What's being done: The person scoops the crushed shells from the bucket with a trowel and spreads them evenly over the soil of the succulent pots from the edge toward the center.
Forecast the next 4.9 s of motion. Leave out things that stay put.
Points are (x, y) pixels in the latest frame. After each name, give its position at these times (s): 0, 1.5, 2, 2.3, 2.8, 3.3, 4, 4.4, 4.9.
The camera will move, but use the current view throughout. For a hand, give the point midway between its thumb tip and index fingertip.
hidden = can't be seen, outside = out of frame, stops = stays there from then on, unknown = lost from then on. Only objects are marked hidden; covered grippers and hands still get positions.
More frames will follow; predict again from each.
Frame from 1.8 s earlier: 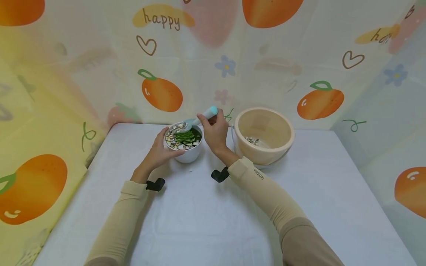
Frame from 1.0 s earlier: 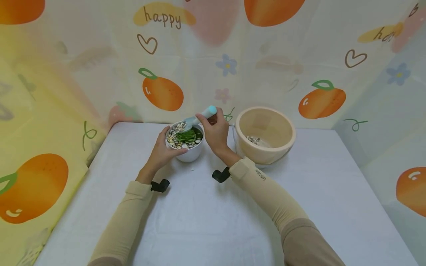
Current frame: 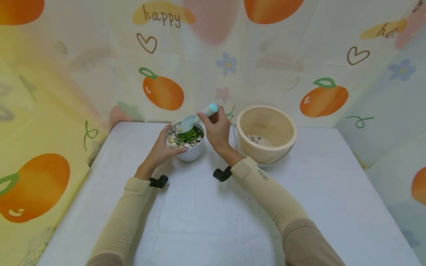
light blue trowel: (199, 117) (198, 116) (201, 115) (206, 115) (212, 114) (224, 116) (241, 116) (251, 113) (265, 108)
right hand: (198, 112) (197, 110) (204, 105) (209, 104) (219, 102) (231, 105) (250, 104) (261, 100) (278, 96)

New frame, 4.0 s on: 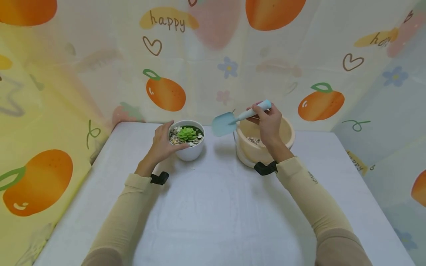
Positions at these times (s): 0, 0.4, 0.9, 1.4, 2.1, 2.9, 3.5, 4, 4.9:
light blue trowel: (241, 117) (251, 114) (265, 110) (277, 110) (280, 112) (271, 123) (267, 131) stops
left hand: (178, 133) (187, 126) (200, 121) (215, 123) (230, 131) (238, 132) stops
right hand: (250, 105) (261, 103) (277, 99) (287, 97) (284, 100) (266, 116) (259, 127) (259, 122) (260, 121)

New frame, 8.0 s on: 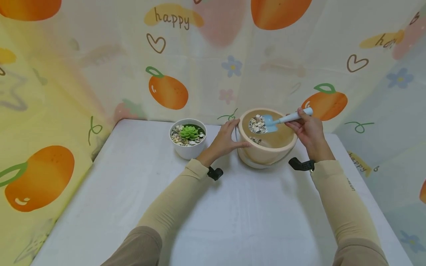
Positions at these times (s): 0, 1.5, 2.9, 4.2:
light blue trowel: (280, 120) (274, 118) (257, 116) (232, 114)
right hand: (293, 109) (289, 106) (270, 105) (245, 102)

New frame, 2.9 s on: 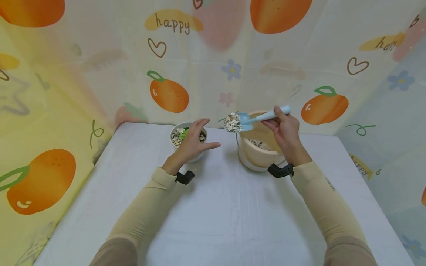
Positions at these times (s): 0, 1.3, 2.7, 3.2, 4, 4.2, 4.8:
light blue trowel: (257, 119) (232, 117) (210, 125) (209, 126) (207, 126) stops
left hand: (210, 132) (184, 130) (178, 136) (178, 137) unknown
right hand: (270, 108) (246, 105) (220, 114) (218, 115) (216, 117) stops

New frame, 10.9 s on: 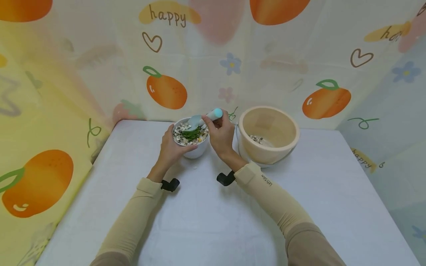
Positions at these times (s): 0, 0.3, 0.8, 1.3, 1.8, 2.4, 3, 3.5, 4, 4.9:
light blue trowel: (203, 120) (203, 122) (199, 121) (199, 123) (199, 118) (208, 114) (219, 113) (225, 111) (237, 107) (264, 97)
right hand: (203, 115) (203, 118) (198, 116) (197, 119) (194, 115) (208, 106) (222, 105) (231, 103) (242, 97) (272, 82)

